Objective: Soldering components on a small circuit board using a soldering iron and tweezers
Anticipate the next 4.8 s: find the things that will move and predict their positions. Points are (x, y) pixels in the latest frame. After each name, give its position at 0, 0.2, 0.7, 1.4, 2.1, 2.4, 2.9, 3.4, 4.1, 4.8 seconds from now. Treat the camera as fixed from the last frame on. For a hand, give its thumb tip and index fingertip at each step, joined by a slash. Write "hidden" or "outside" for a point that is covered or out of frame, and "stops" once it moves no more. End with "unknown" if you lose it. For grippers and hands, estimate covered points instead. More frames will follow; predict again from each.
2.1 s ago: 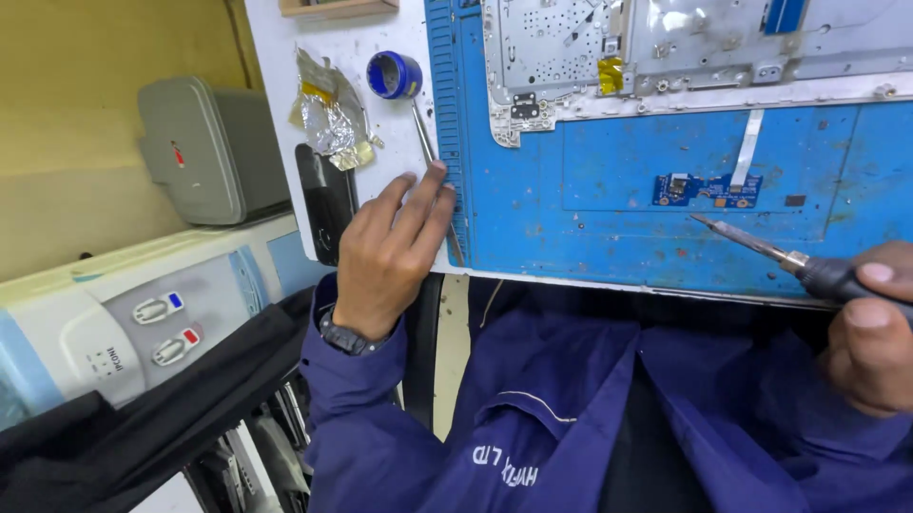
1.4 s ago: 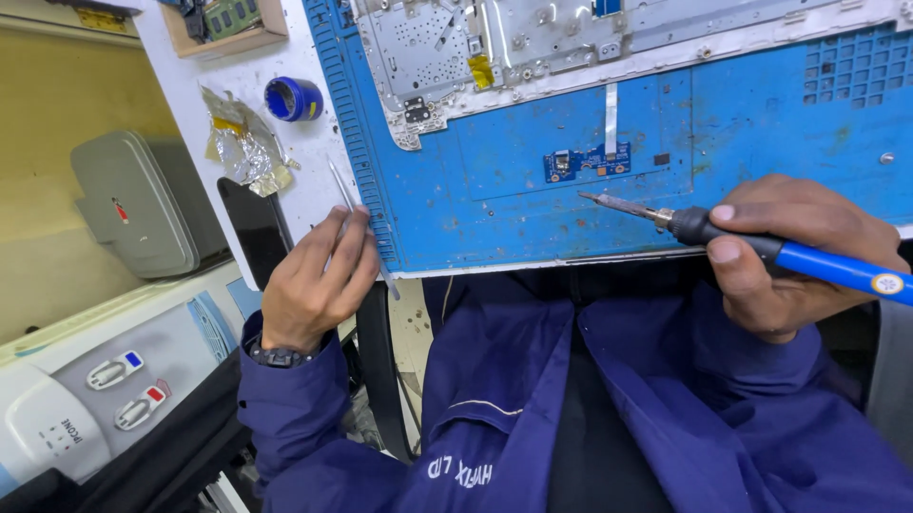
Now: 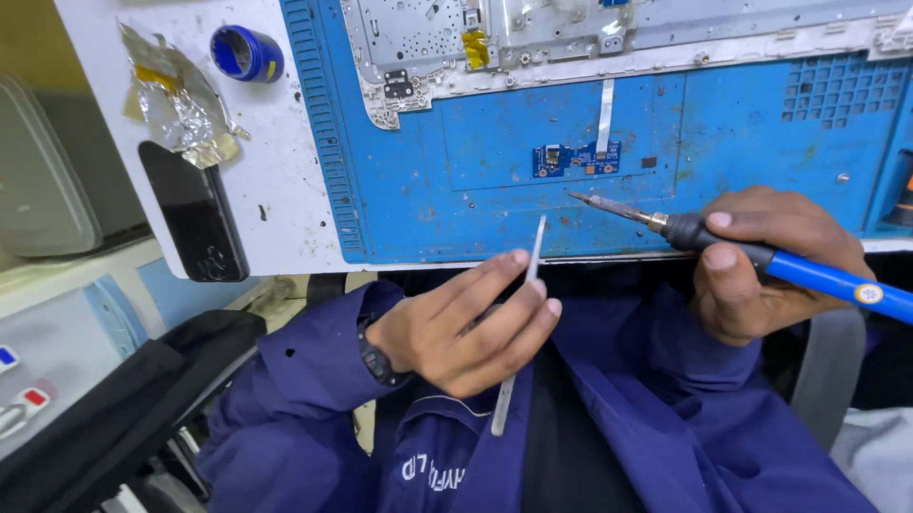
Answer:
blue-handled soldering iron: (735, 249) (737, 243) (712, 219) (659, 222) (632, 221) (636, 222) (633, 218) (629, 216) (640, 218) (640, 212)
silver metal tweezers: (519, 325) (522, 281) (492, 248) (488, 240) stops
left hand: (543, 316)/(556, 304) (547, 268)/(555, 257) (514, 247)/(525, 227) (510, 243)/(519, 221) stops
right hand: (715, 235)/(717, 223) (725, 234)/(734, 221) (721, 219)/(740, 207) (658, 227)/(680, 216) (633, 233)/(649, 212) (632, 231)/(656, 217) (633, 229)/(647, 211) (629, 228)/(647, 208) (637, 225)/(661, 213) (638, 218)/(663, 207)

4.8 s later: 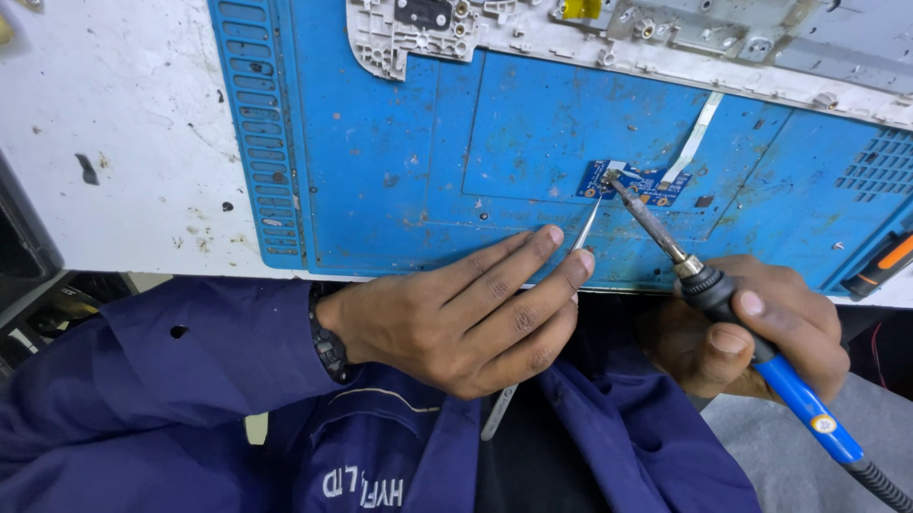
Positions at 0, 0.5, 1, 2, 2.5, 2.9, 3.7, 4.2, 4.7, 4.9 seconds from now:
blue-handled soldering iron: (730, 312) (734, 313) (723, 308) (722, 306) (726, 306) (723, 301) (733, 294) (734, 292) (735, 292) (743, 297)
silver metal tweezers: (542, 318) (541, 316) (543, 305) (542, 301) stops
left hand: (572, 329)/(577, 298) (570, 330)/(575, 297) (570, 328)/(577, 284) (567, 326)/(573, 281) stops
right hand: (739, 329)/(752, 309) (741, 332)/(757, 309) (726, 330)/(745, 308) (727, 331)/(750, 315) (735, 331)/(753, 315) (729, 326)/(750, 308) (738, 312)/(759, 297) (745, 314)/(764, 296) (748, 312)/(759, 295) (753, 310)/(765, 295)

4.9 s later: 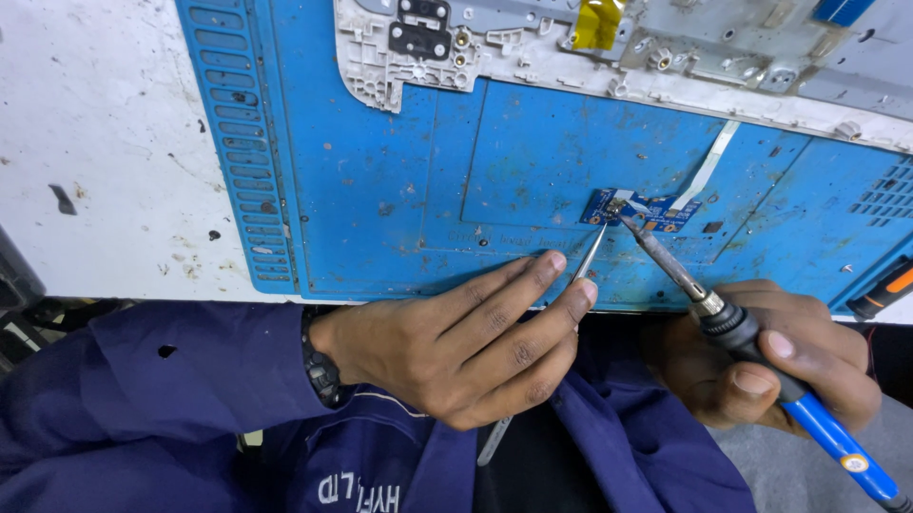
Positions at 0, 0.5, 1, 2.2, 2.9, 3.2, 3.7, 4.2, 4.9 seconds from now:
left hand: (568, 373)/(577, 322) (569, 365)/(578, 320) (572, 365)/(581, 320) (577, 359)/(580, 316) stops

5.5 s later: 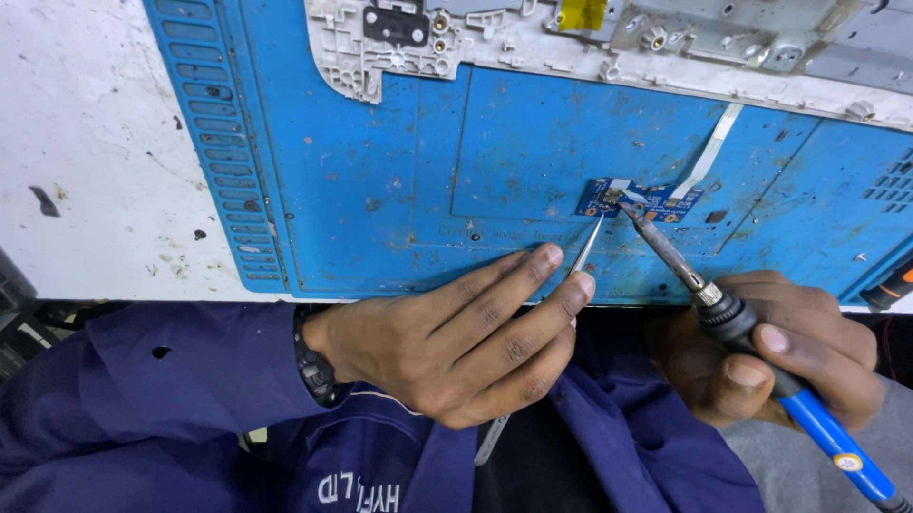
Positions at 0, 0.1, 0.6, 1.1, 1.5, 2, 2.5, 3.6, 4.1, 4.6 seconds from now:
blue-handled soldering iron: (749, 341) (749, 341) (842, 337) (772, 345) (754, 340) (742, 344) (772, 349) (733, 341) (737, 338) (749, 348)
left hand: (569, 359)/(576, 317) (571, 357)/(577, 315) (568, 360)/(576, 317) (566, 377)/(576, 327) (570, 368)/(575, 325) stops
right hand: (760, 367)/(774, 343) (761, 368)/(775, 344) (828, 358)/(788, 329) (791, 360)/(793, 326) (763, 349)/(774, 330) (747, 353)/(758, 334) (757, 358)/(805, 345) (720, 348)/(749, 349) (723, 343)/(751, 345) (729, 357)/(770, 356)

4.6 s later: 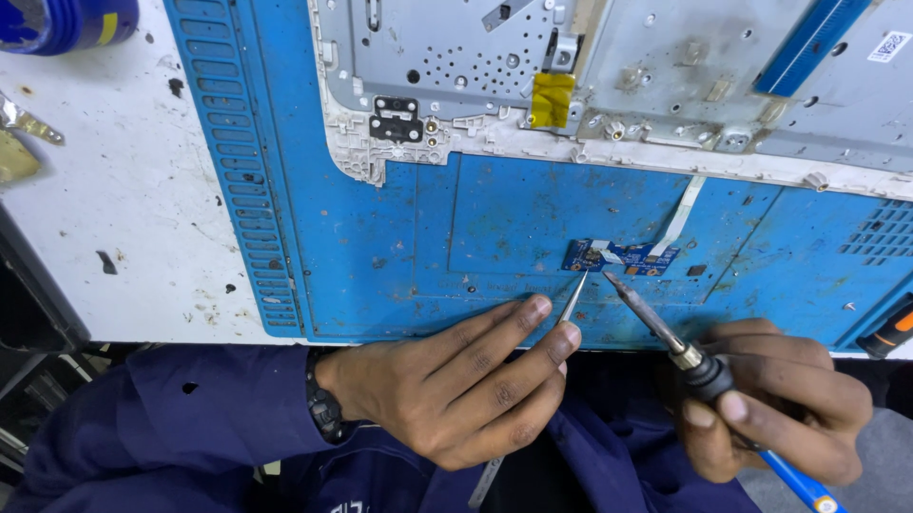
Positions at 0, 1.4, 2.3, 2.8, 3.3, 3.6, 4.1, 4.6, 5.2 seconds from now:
right hand: (703, 404)/(741, 404) (699, 400)/(726, 382) (701, 401)/(727, 384) (710, 409)/(747, 398) (700, 403)/(731, 392) stops

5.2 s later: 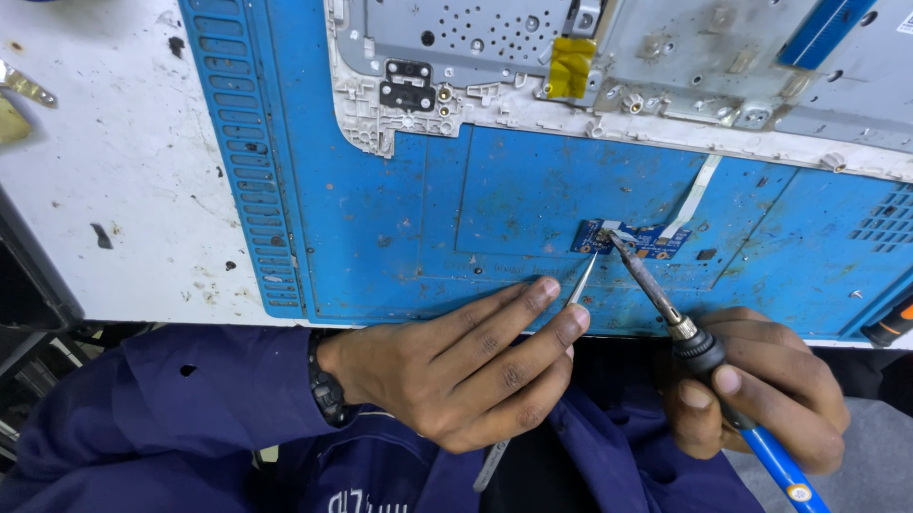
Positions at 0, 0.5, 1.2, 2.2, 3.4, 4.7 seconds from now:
blue-handled soldering iron: (715, 372) (720, 379) (710, 371) (716, 376) (699, 385) (692, 391)
silver metal tweezers: (536, 370) (538, 371) (536, 370) (537, 372) (511, 388) (510, 389)
left hand: (557, 398)/(568, 348) (559, 398)/(570, 350) (558, 400)/(568, 348) (558, 399)/(570, 348) (531, 418)/(545, 365) (528, 420)/(542, 365)
right hand: (702, 390)/(732, 383) (706, 396)/(738, 387) (696, 387)/(718, 378) (702, 391)/(745, 393) (687, 395)/(724, 394) (678, 395)/(717, 399)

